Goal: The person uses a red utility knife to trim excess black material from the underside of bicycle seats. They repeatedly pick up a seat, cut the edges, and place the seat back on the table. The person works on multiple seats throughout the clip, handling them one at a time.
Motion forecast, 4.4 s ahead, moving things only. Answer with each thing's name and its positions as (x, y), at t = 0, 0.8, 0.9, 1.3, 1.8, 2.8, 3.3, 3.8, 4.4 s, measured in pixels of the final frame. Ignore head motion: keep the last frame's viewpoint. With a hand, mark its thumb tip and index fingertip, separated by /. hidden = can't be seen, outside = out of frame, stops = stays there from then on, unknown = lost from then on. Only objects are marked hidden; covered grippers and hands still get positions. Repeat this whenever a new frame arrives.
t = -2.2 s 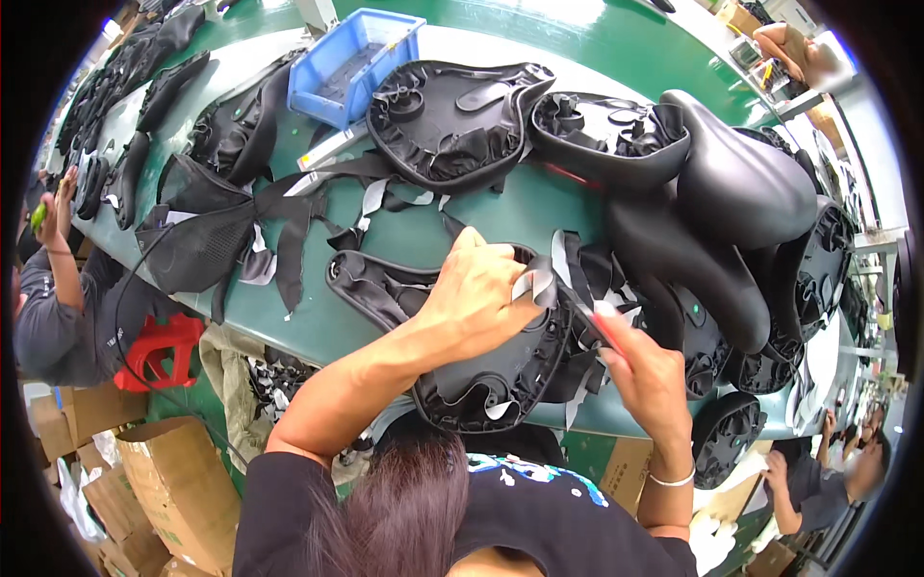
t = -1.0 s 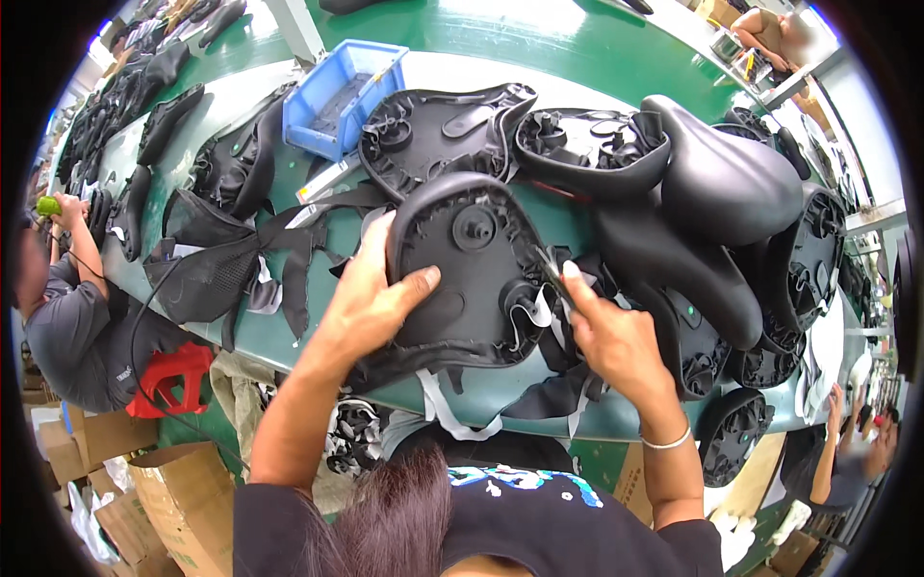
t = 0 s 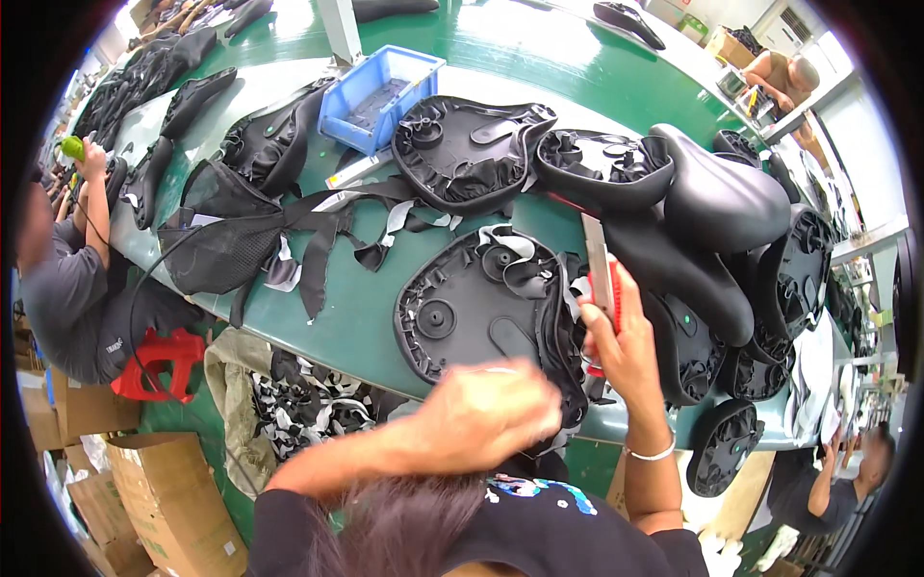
red utility knife: (602, 277) (550, 280) (525, 274) (556, 290) (568, 275) (655, 98) (579, 204) (577, 315) (607, 375)
black bicycle seat: (488, 317) (452, 339) (445, 343) (461, 337) (451, 334) outside (517, 32) stops
black bicycle seat: (466, 151) (466, 151) (466, 151) (466, 151) (466, 151) (466, 151) (463, 223) (463, 307) (449, 341)
left hand: (548, 427)/(555, 397) (292, 182)/(339, 204) (380, 215)/(391, 229) (432, 289)/(420, 293) (289, 307)/(278, 306) (390, 337)/(378, 332) (335, 240)/(368, 231) (486, 237)/(468, 225) (418, 283)/(405, 262)
right hand: (588, 307)/(608, 260) (502, 346)/(560, 253) (495, 333)/(529, 251) (541, 328)/(551, 276) (535, 308)/(566, 273) (625, 81)/(637, 86) (551, 235)/(564, 222) (598, 334)/(575, 296) (592, 384)/(609, 341)

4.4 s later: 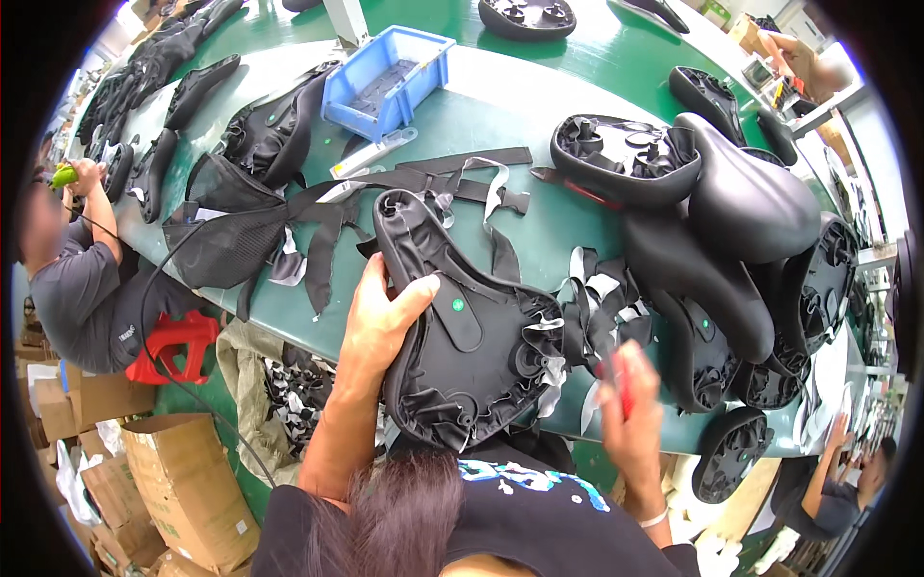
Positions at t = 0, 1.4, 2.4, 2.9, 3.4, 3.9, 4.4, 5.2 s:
red utility knife: (621, 382) (592, 308) (609, 298) (584, 420) (769, 193) (628, 58) (619, 32) (614, 335)
black bicycle seat: (462, 332) (492, 320) (497, 347) (505, 360) (507, 211) (475, 13) stops
black bicycle seat: (707, 98) (707, 98) (707, 98) (707, 98) (707, 98) (650, 74) outside (489, 299)
left hand: (430, 278)/(418, 252) (535, 217)/(512, 225) (559, 285)/(547, 281) (158, 193)/(179, 176) (438, 143)/(457, 162) (568, 198)/(561, 196) (512, 150)/(522, 165) (525, 237)/(516, 218)
right hand: (605, 390)/(626, 347) (600, 353)/(602, 302) (625, 314)/(599, 275) (582, 441)/(604, 397) (727, 185)/(771, 159) (612, 53)/(629, 54) (605, 21)/(601, 24) (624, 363)/(602, 321)

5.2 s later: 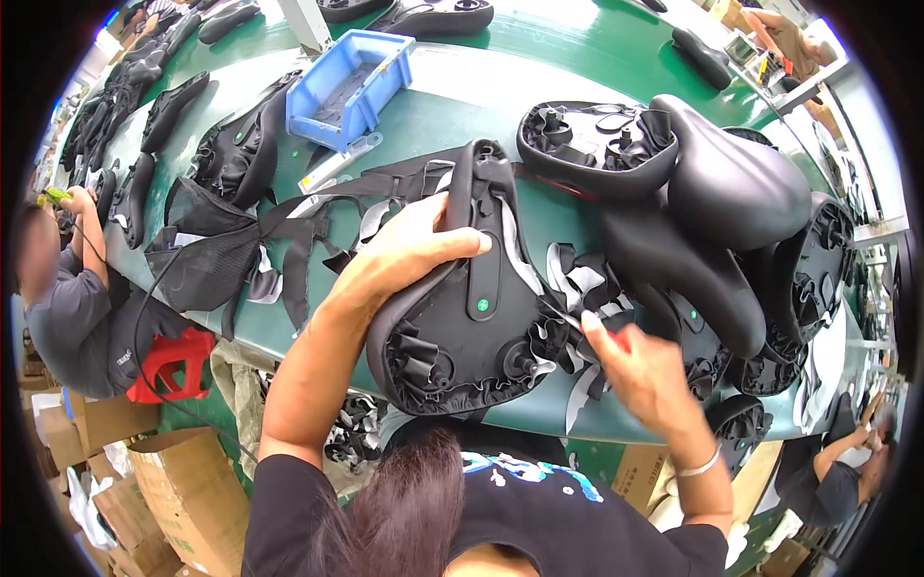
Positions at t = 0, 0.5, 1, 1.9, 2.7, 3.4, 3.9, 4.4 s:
red utility knife: (595, 332) (582, 335) (571, 297) (568, 351) (598, 340) (584, 402) (779, 6) (640, 15)
black bicycle seat: (465, 303) (452, 340) (461, 344) (476, 320) (511, 350) (505, 362) (455, 78) outside
black bicycle seat: (702, 61) (702, 61) (702, 61) (702, 61) (702, 61) (702, 61) (702, 61) (618, 2)
left hand: (490, 242)/(484, 221) (414, 302)/(408, 266) (516, 307)/(504, 296) (448, 174)/(439, 201) (197, 230)/(230, 256) (121, 226)/(129, 232) (361, 88)/(364, 100) (512, 242)/(524, 205)
right hand: (608, 359)/(581, 319) (554, 358)/(583, 304) (566, 337)/(586, 277) (582, 394)/(580, 341) (623, 375)/(609, 327) (577, 435)/(601, 383) (730, 8)/outside outside/(632, 6)

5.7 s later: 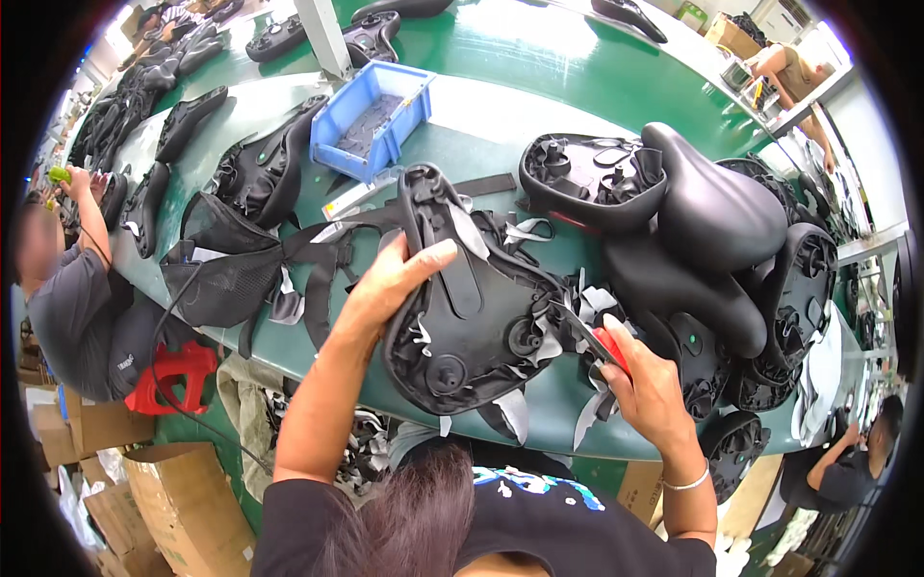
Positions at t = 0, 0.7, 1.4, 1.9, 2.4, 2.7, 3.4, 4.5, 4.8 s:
red utility knife: (595, 340) (619, 352) (585, 337) (572, 356) (574, 291) (582, 311) (569, 362) (598, 208) (606, 208)
black bicycle seat: (465, 310) (461, 346) (469, 363) (471, 358) (488, 322) (467, 356) (440, 366) (450, 201) (468, 239)
left hand: (451, 246)/(454, 235) (425, 321)/(409, 287) (542, 315)/(520, 316) (512, 283)/(503, 276) (409, 213)/(459, 217) (241, 249)/(280, 310) (413, 123)/(421, 160) (385, 102)/(394, 122) (447, 200)/(472, 152)
right hand: (602, 368)/(606, 320) (595, 380)/(630, 332) (598, 365)/(594, 319) (583, 387)/(581, 339) (613, 312)/(583, 282) (611, 340)/(582, 311) (594, 398)/(581, 355) (590, 227)/(602, 192) (589, 227)/(602, 209)

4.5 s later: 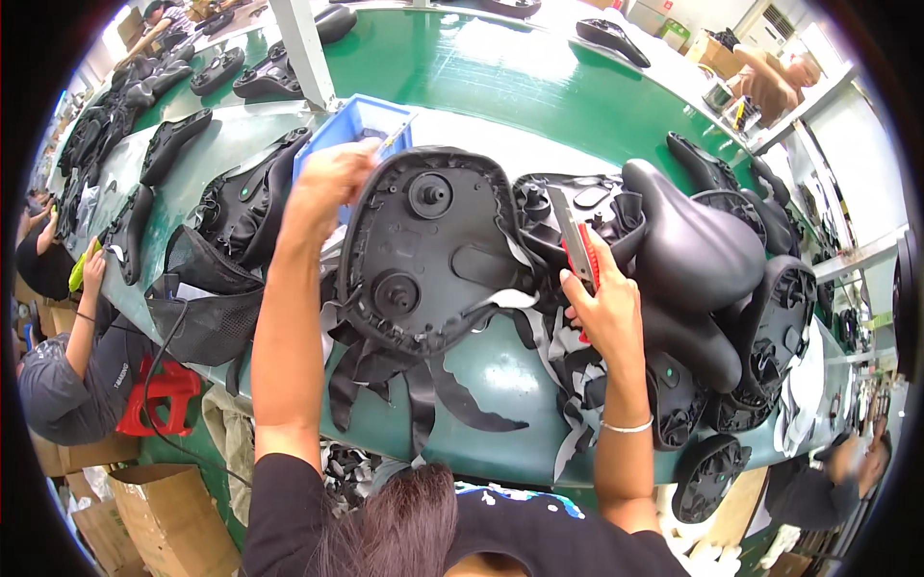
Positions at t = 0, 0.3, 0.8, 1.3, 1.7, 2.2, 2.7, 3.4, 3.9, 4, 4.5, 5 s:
red utility knife: (577, 252) (585, 252) (669, 306) (546, 447) (560, 386) (540, 461) (635, 324) (540, 410) (551, 370) (544, 356) (550, 342) (573, 381)
black bicycle seat: (433, 248) (450, 293) (393, 232) (522, 100) stops
black bicycle seat: (577, 216) (577, 216) (576, 217) (486, 359) (450, 364) (440, 400) (443, 392) (449, 393) (464, 378) (462, 372) (483, 411) (483, 408)
left hand: (370, 145)/(379, 165) (430, 256)/(455, 202) (382, 122)/(396, 126) (470, 311)/(465, 287) (478, 316)/(475, 305) (409, 346)/(410, 339) (370, 365)/(324, 338) (429, 291)/(421, 331) (478, 328)/(479, 314) (488, 307)/(472, 308) (405, 399)/(447, 425) (476, 354)/(465, 336)
right hand: (569, 272)/(582, 236) (568, 272)/(582, 253) (635, 305)/(648, 282) (527, 462)/(532, 439) (581, 405)/(560, 377) (546, 486)/(549, 446) (604, 348)/(626, 310) (547, 442)/(550, 399) (564, 398)/(560, 357) (555, 394)/(552, 347) (583, 349)/(546, 337) (595, 404)/(575, 364)

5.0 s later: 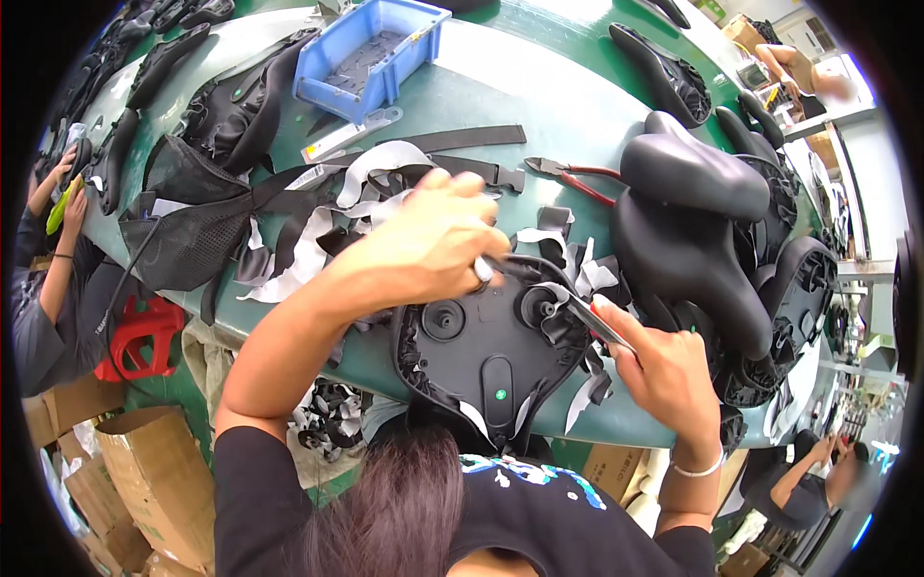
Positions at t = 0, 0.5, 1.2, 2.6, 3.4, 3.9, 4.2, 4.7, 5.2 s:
red utility knife: (599, 323) (571, 401) (652, 37) (592, 324) (598, 265) (604, 330) (574, 350) (587, 344) (573, 339)
black bicycle seat: (488, 346) (480, 353) outside outside outside hidden hidden hidden hidden
black bicycle seat: (661, 75) (661, 75) (630, 48) (458, 292) (451, 326) (476, 337) (482, 356) (465, 336) (468, 339)
left hand: (493, 281)/(481, 259) (246, 122)/(267, 151) (504, 352)/(541, 320) (492, 232)/(477, 210) (412, 292)/(383, 258) (537, 337)/(507, 335) (519, 308)/(492, 325) (541, 329)/(509, 307) (573, 252)/(578, 269)
right hand: (621, 352)/(605, 303) (565, 433)/(581, 388) (640, 42)/(652, 32) (605, 348)/(576, 312) (568, 296)/(578, 256) (600, 360)/(617, 310) (594, 396)/(582, 348) (590, 373)/(594, 321) (583, 388)/(591, 340)

